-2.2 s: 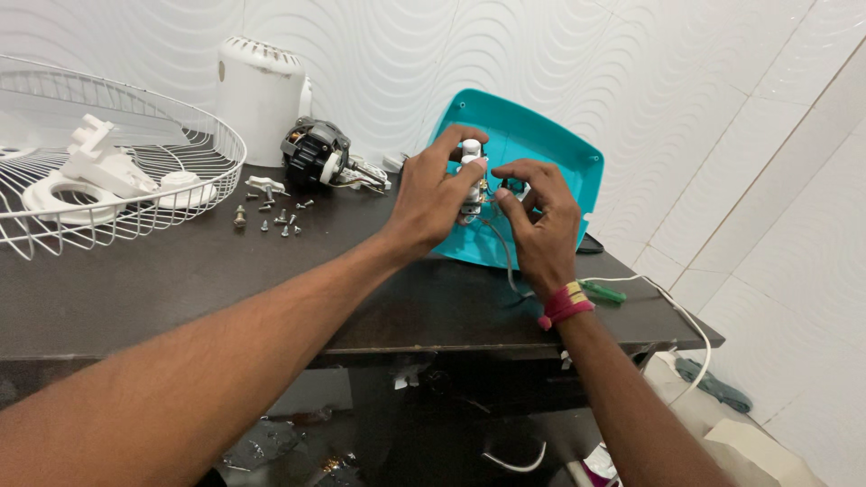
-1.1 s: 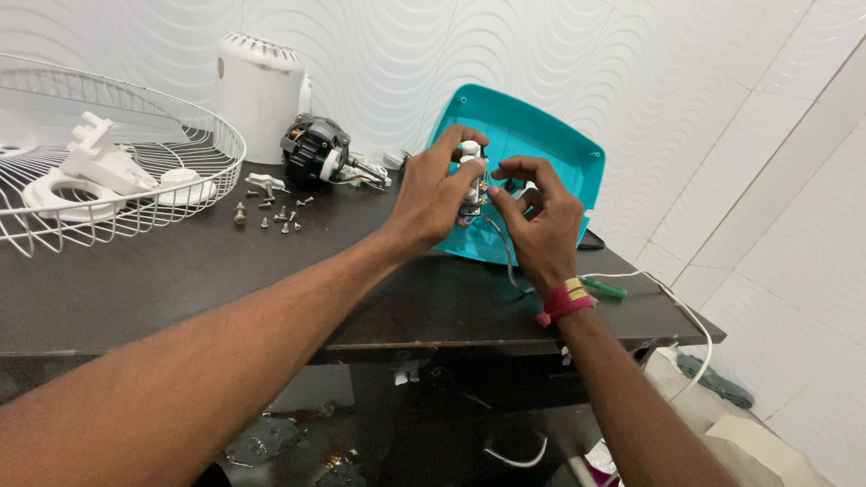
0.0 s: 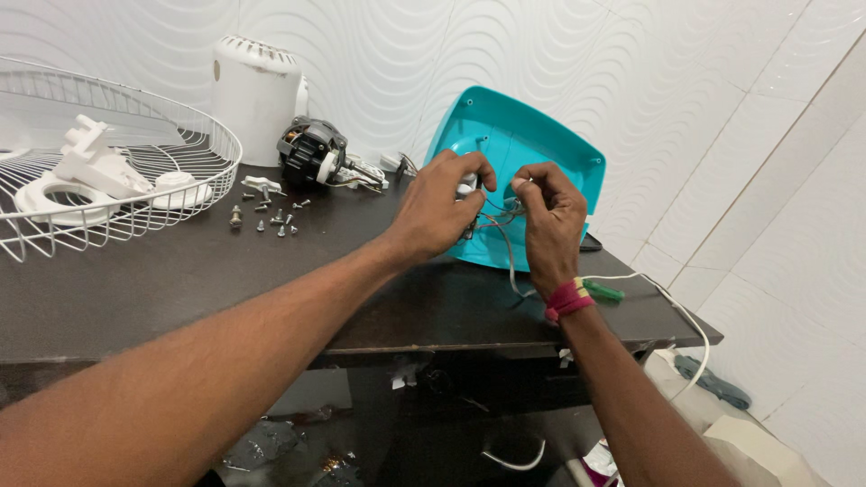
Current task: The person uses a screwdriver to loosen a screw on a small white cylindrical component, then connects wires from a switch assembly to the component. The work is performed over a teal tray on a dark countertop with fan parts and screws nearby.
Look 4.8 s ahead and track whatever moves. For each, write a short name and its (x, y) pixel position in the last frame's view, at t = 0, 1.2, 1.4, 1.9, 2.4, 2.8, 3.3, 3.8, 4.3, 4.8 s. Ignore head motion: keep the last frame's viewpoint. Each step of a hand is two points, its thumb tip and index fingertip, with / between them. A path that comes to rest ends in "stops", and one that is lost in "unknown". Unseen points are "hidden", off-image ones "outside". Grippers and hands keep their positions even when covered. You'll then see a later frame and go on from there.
left hand: (480, 194)/(489, 185) (488, 186)/(481, 184) (494, 173)/(484, 172) (474, 176)/(478, 141) (478, 182)/(465, 151) (475, 185)/(467, 152) (476, 186)/(471, 153) (479, 188)/(475, 153) (480, 195)/(475, 151) (481, 196)/(475, 152)
right hand: (521, 180)/(516, 188) (494, 189)/(504, 181) (498, 190)/(501, 190) (499, 194)/(502, 195) (498, 199)/(503, 197) (505, 198)/(508, 197) (503, 199)/(506, 199) (497, 196)/(501, 195) stops

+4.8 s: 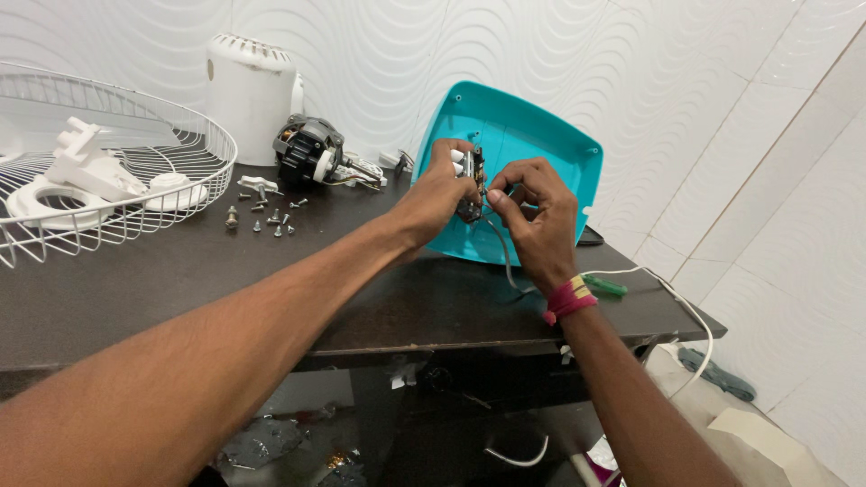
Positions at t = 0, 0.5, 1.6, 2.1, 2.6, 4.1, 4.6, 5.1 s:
push-button switch assembly with wires: (471, 180) (469, 180) (468, 178) (466, 171) (464, 166) (460, 165) (461, 165) (448, 157)
left hand: (476, 192)/(469, 148) (473, 190)/(467, 148) (476, 192)/(474, 148) (481, 190)/(464, 154) (474, 187)/(458, 146) (466, 175)/(455, 139) (472, 171)/(461, 137) (458, 164)/(450, 131)
right hand: (490, 194)/(496, 193) (490, 195)/(495, 195) (485, 195)/(493, 193) (488, 193)/(496, 191) (478, 200)/(494, 187) (536, 170)/(527, 165) (524, 196)/(527, 184) (460, 225)/(473, 201)

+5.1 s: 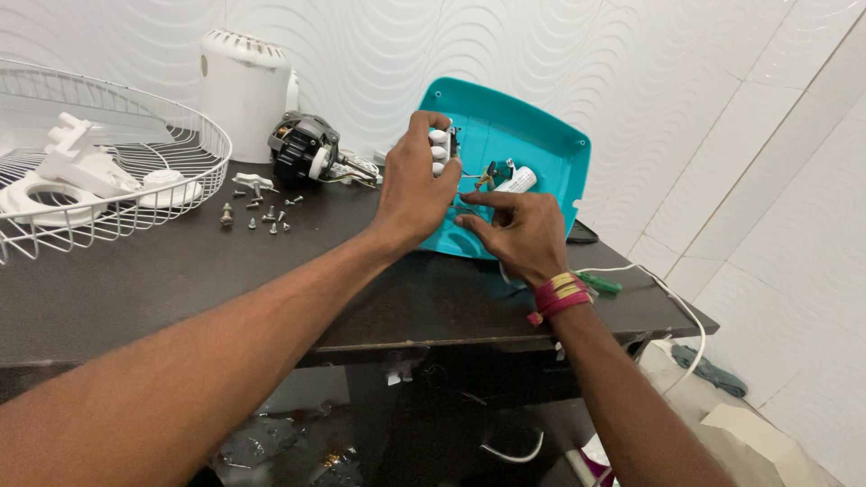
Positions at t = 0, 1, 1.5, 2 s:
push-button switch assembly with wires: (444, 153) (446, 153) (452, 156) (460, 163)
grey-white power cable: (503, 269) (528, 270) (522, 258) (524, 272)
left hand: (453, 159)/(445, 126) (449, 166)/(444, 127) (458, 165)/(455, 132) (477, 166)/(471, 139)
right hand: (456, 221)/(468, 197) (490, 190)/(494, 195) (504, 175)/(504, 165) (499, 177)/(500, 164)

